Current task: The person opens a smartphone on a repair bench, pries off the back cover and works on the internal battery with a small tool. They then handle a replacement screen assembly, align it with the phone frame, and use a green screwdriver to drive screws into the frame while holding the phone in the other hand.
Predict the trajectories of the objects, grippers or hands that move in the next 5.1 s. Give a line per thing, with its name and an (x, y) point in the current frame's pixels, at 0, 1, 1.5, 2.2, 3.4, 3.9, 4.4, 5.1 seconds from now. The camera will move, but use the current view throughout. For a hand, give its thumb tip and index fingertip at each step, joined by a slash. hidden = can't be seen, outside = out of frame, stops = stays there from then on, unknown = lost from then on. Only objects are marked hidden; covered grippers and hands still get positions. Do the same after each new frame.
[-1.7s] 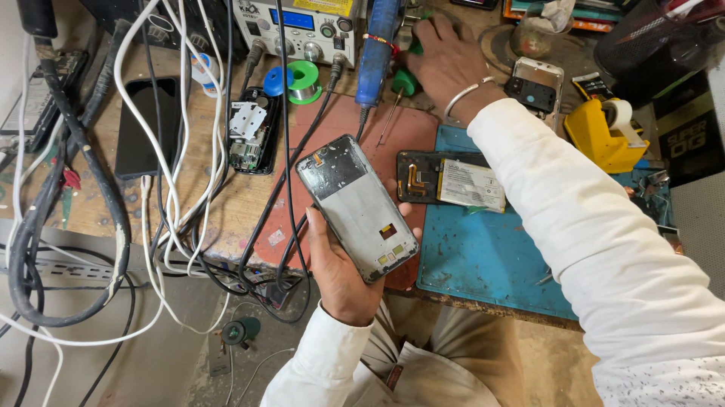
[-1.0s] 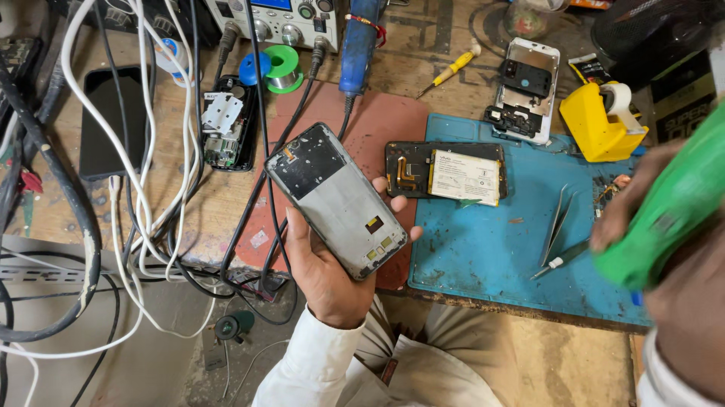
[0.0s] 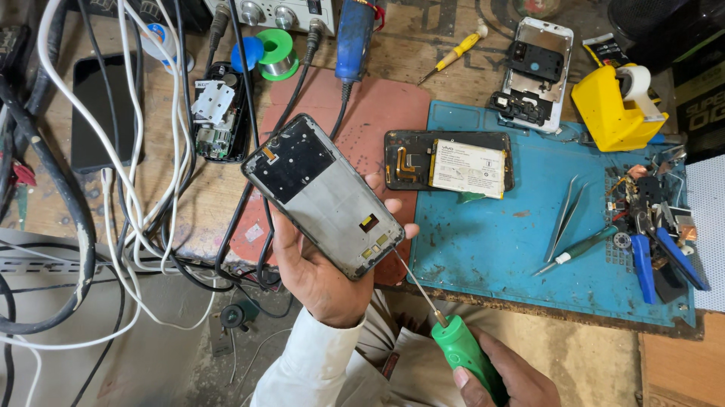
green-handled screwdriver: (461, 347) (482, 335) (476, 344) (477, 346) (501, 318) (506, 313) (527, 309) (493, 314)
left hand: (272, 216)/(339, 168) (273, 212)/(340, 168) (270, 215)/(336, 168) (269, 219)/(335, 170) (274, 216)/(360, 175) stops
right hand: (458, 367)/(471, 323) (479, 361)/(495, 317) (471, 370)/(486, 321) (484, 373)/(472, 328) (500, 346)/(516, 291) (501, 341)/(517, 290) (518, 332)/(535, 279) (485, 341)/(504, 289)

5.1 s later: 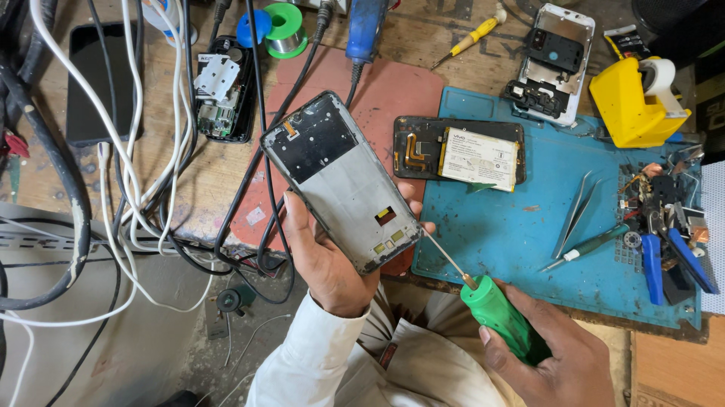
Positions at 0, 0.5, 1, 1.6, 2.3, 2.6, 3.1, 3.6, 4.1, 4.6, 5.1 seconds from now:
gray and black phone frame: (341, 183) (346, 186) (359, 188) (365, 189) (366, 191) (366, 194) (364, 194) (362, 185) (350, 177) (348, 176) (384, 208)
green-handled screwdriver: (494, 310) (488, 307) (484, 303) (481, 288) (477, 274) (477, 264) (478, 262) (502, 334) (508, 323) (508, 320) (561, 308)
left hand: (281, 202)/(368, 163) (284, 200)/(372, 167) (302, 196)/(384, 165) (310, 195)/(391, 168) (314, 199)/(394, 169) (313, 201)/(391, 171) (311, 202)/(388, 170) (308, 190)/(385, 162) (375, 220)/(398, 174) (376, 218)/(395, 175) (359, 207)/(421, 185)
right hand: (485, 336)/(507, 285) (480, 335)/(501, 283) (478, 334)/(502, 281) (473, 316)/(496, 267) (466, 300)/(485, 251) (466, 291)/(484, 244) (474, 293)/(490, 243) (499, 355)/(511, 303) (505, 342)/(518, 292) (503, 340)/(519, 292) (491, 306)/(532, 282)

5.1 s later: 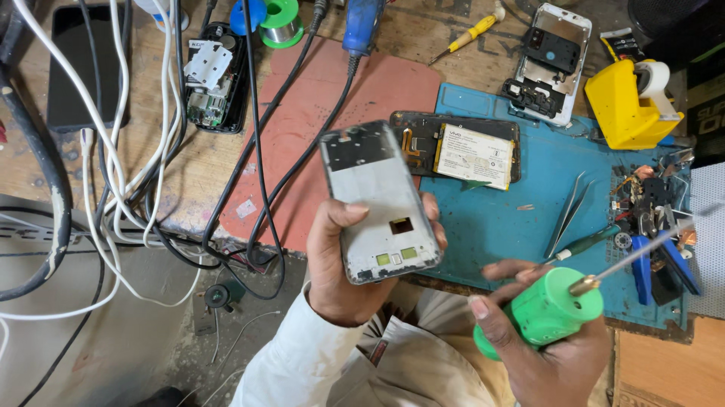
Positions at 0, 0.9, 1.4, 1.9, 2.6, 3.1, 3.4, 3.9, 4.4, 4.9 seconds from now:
gray and black phone frame: (377, 203) (441, 223) (433, 220) (368, 217) (393, 319) (367, 249) (366, 251) (362, 261) (360, 261) (357, 263)
green-handled screwdriver: (551, 308) (626, 338) (630, 386) (555, 308) (519, 259) (515, 261) (534, 277) (542, 276) stops
left hand: (352, 202)/(415, 182) (400, 208)/(493, 208) (410, 272)/(515, 230) (433, 275)/(457, 197) (385, 245)/(462, 229) (351, 181)/(400, 153) (343, 185)/(389, 153) (343, 195)/(383, 159) stops
right hand: (482, 305)/(523, 281) (505, 322)/(580, 285) (526, 346)/(595, 315) (498, 310)/(524, 275) (475, 282)/(488, 250) (506, 291)/(523, 235) (525, 305)/(541, 246) stops

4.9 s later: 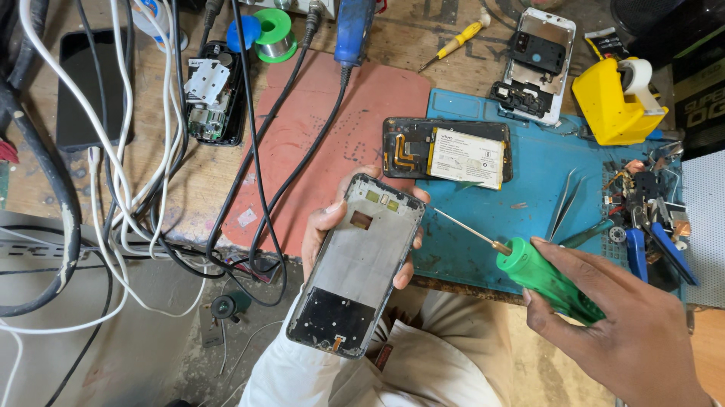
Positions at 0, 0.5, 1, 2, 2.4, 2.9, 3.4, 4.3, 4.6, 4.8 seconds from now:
green-handled screwdriver: (536, 269) (532, 270) (526, 270) (526, 271) (526, 272) (523, 270) (519, 270) stops
right hand: (528, 302)/(542, 242) (524, 302)/(539, 244) (518, 301)/(532, 243) (518, 303)/(533, 243) (519, 305)/(533, 244) (514, 303)/(530, 241) (509, 301)/(528, 241) (507, 300)/(526, 240) (512, 301)/(530, 241) (507, 300)/(524, 240)

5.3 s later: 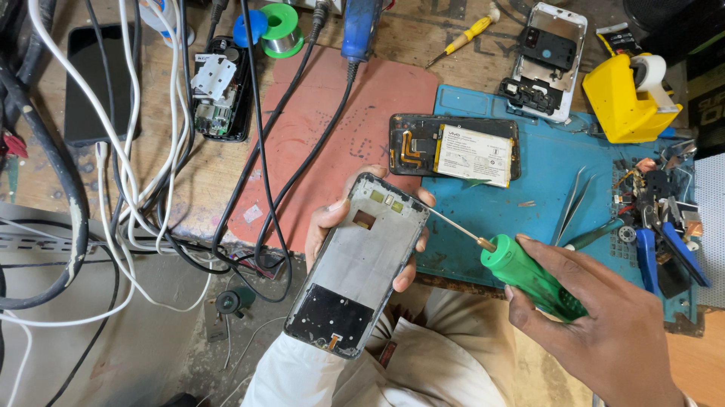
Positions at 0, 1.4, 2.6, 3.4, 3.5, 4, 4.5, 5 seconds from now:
green-handled screwdriver: (519, 267) (515, 267) (516, 268) (529, 275) (532, 276) (528, 274) (521, 269) (515, 266)
right hand: (509, 298)/(528, 237) (506, 297)/(524, 238) (509, 298)/(527, 239) (519, 307)/(537, 246) (522, 308)/(540, 247) (516, 305)/(538, 245) (511, 300)/(531, 242) (504, 296)/(525, 237)

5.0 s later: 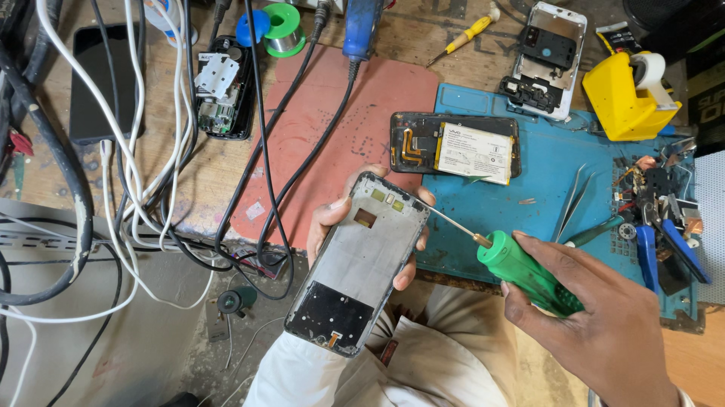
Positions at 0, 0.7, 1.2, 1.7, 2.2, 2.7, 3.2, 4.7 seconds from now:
green-handled screwdriver: (515, 263) (511, 260) (508, 259) (504, 257) stops
right hand: (505, 293)/(525, 234) (500, 292)/(518, 232) (499, 292)/(515, 231) stops

